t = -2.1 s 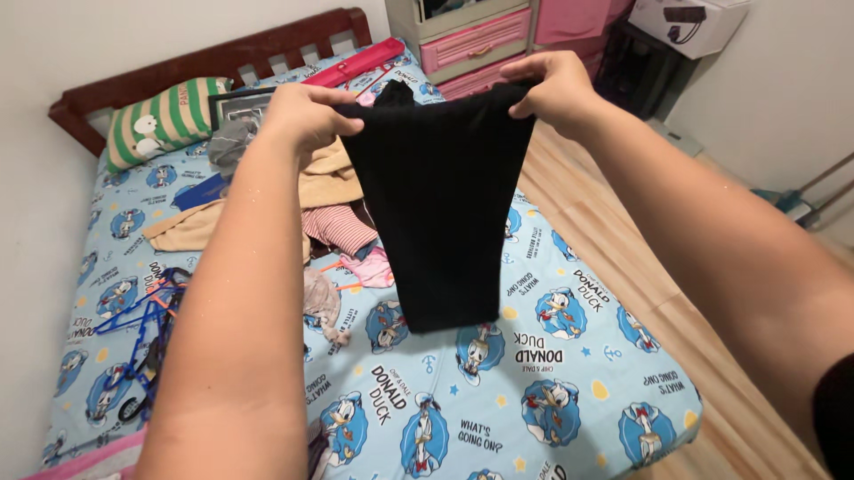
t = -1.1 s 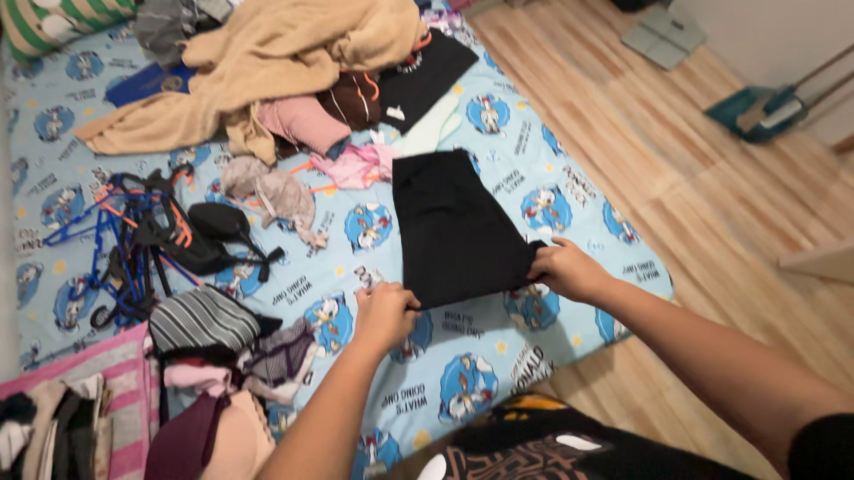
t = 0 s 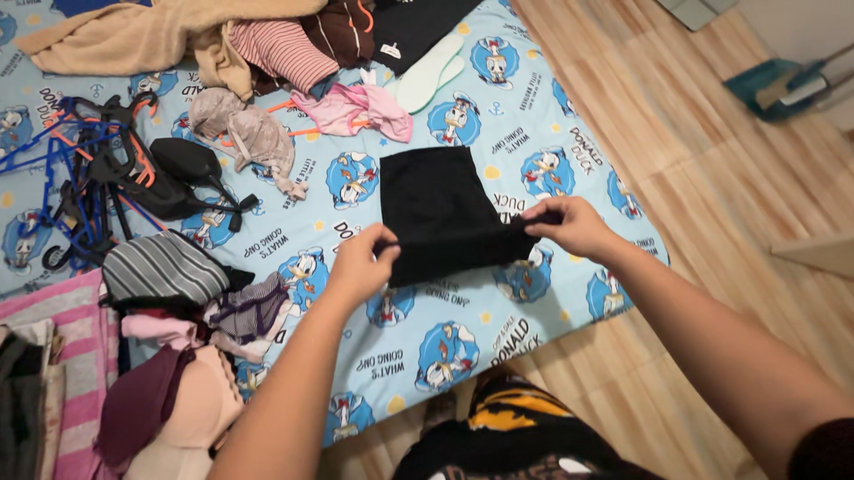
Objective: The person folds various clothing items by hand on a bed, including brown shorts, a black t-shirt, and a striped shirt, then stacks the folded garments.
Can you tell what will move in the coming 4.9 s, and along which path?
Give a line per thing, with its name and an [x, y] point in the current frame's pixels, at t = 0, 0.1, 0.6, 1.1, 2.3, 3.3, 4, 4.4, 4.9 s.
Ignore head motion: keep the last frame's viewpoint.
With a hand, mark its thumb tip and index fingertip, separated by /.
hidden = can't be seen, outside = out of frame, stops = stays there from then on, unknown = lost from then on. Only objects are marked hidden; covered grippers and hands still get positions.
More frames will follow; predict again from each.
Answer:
black shorts: [444, 220] [446, 209] [451, 189] [452, 177] [443, 194] [352, 202] [81, 362] outside outside
left hand: [396, 250]/[392, 242] [394, 220]/[389, 211] [387, 155]/[383, 152] [396, 134]/[392, 133] [418, 163]/[402, 146] [308, 211]/[329, 202] [1, 414]/[61, 359] outside outside
right hand: [530, 231]/[527, 221] [523, 206]/[522, 200] [501, 143]/[498, 140] [494, 119]/[495, 115] [457, 166]/[460, 141] [391, 144]/[378, 169] [119, 249]/[127, 274] outside outside

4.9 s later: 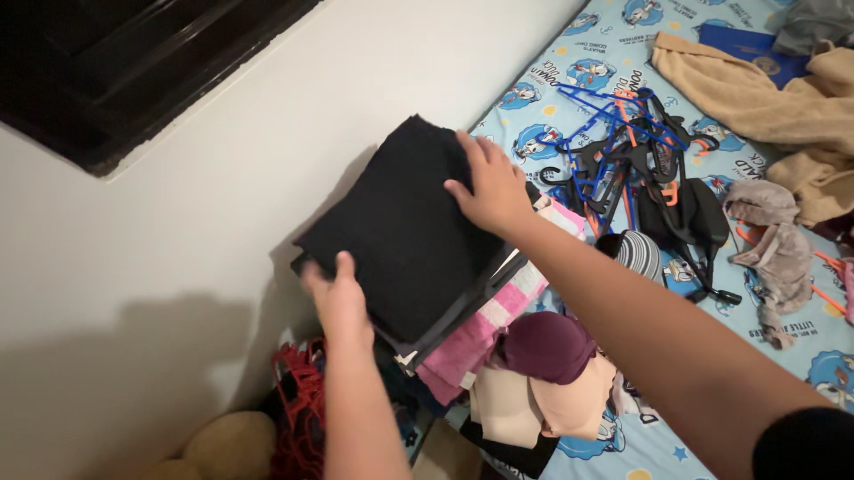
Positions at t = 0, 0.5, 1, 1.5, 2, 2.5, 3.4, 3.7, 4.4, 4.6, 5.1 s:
black shorts: [400, 229] [385, 175] stops
pink and red striped shirt: outside outside outside outside outside outside outside outside [841, 233] [833, 264] [765, 286]
left hand: [338, 254]/[307, 250] [604, 234]/[576, 183] outside outside outside outside [788, 253]/[810, 210] [768, 245]/[785, 209] [767, 286]/[764, 272] [732, 304]/[727, 293] [707, 318]/[702, 314]
right hand: [450, 188]/[465, 132] [603, 226]/[657, 181] outside outside outside outside [847, 313]/outside [829, 304]/[853, 296] [815, 304]/[830, 290] [788, 317]/[806, 298] [742, 355]/[741, 346]

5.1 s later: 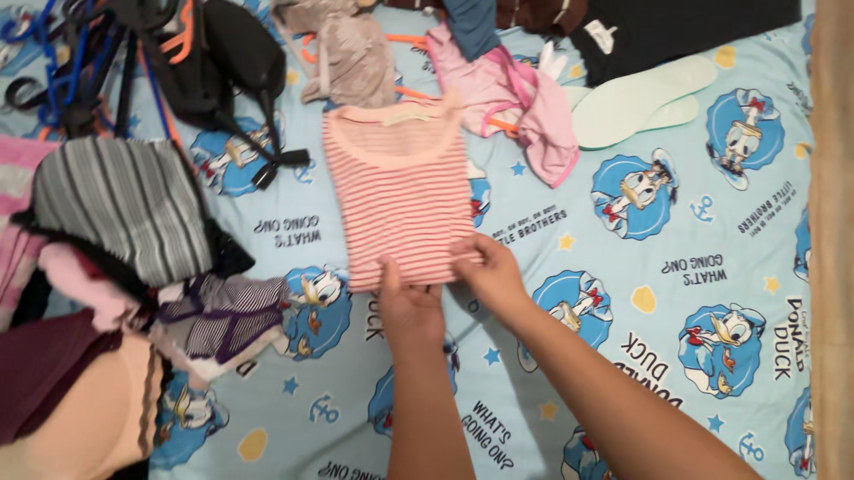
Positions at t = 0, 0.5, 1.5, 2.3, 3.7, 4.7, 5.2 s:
pink and red striped shirt: [400, 197] [503, 272] [532, 277] [507, 285] outside outside hidden
left hand: [384, 259]/[392, 246] [510, 346]/[510, 345] [481, 253]/[482, 224] [464, 275]/[463, 255] outside outside [126, 157]/[74, 86]
right hand: [456, 263]/[454, 252] [594, 287]/[615, 269] [567, 308]/[601, 280] [538, 250]/[511, 244] outside [94, 316]/[120, 273] [365, 187]/[375, 141]

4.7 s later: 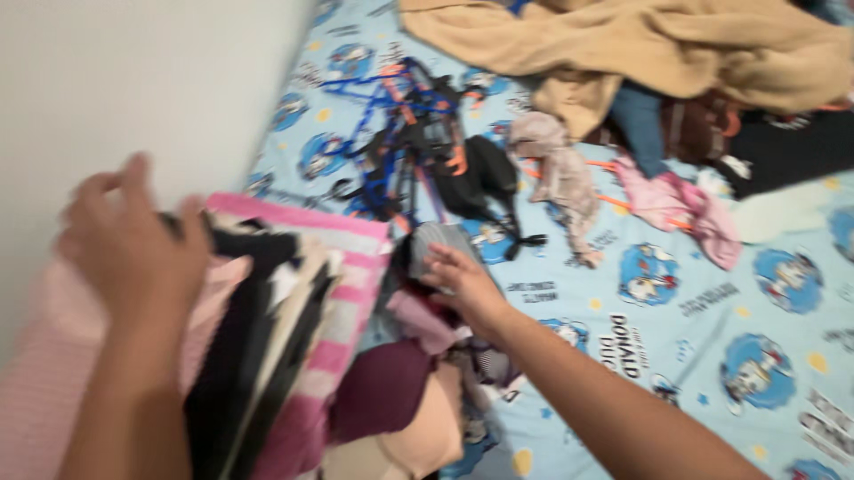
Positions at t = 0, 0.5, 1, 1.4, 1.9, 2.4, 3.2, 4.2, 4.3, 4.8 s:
pink underwear: [678, 209] [678, 209] [678, 209] [700, 110] [721, 133] [749, 203] [790, 223] [750, 279] [714, 289] [750, 311]
orange plastic hanger: [617, 189] [617, 189] [617, 189] [647, 109] [659, 126] [691, 195] [714, 221] [765, 295] [773, 308] outside
left hand: [189, 209]/[142, 178] [453, 169]/[437, 127] [505, 149]/[490, 124] [544, 153]/[532, 117] [610, 196]/[611, 182] [644, 230]/[629, 218] [644, 213]/[652, 198] [624, 291]/[627, 282] [601, 291]/[604, 286] [690, 356]/[692, 346]
right hand: [436, 267]/[430, 246] [586, 197]/[590, 168] [623, 199]/[623, 168] [638, 183]/[632, 168] [637, 215]/[636, 205] [698, 281]/[697, 270] [717, 289]/[715, 276] [730, 314]/[736, 322] [743, 322]/[748, 333] [850, 299]/[834, 297]

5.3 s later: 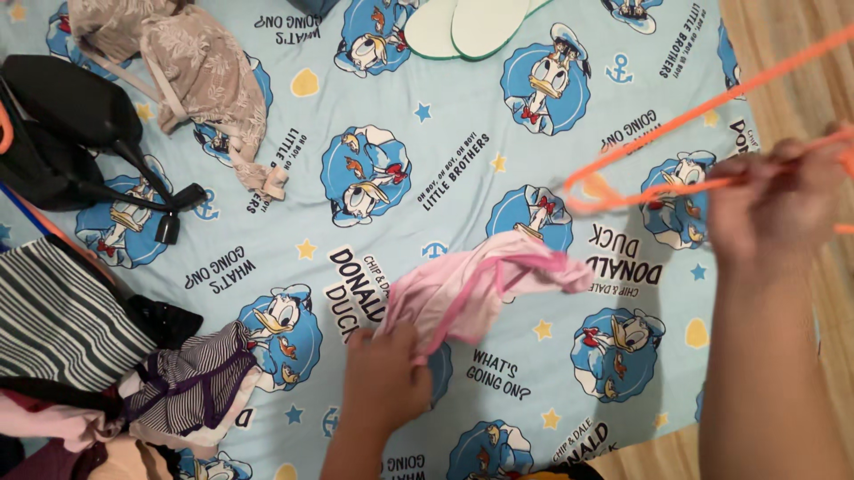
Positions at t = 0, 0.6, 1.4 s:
pink underwear: [474, 287] [461, 274] [446, 296]
orange plastic hanger: [747, 140] [510, 104] [510, 104]
left hand: [416, 366]/[413, 346] [422, 335]/[415, 334] [411, 365]/[395, 363]
right hand: [822, 148]/[817, 147] [530, 169]/[545, 151] [553, 288]/[558, 269]

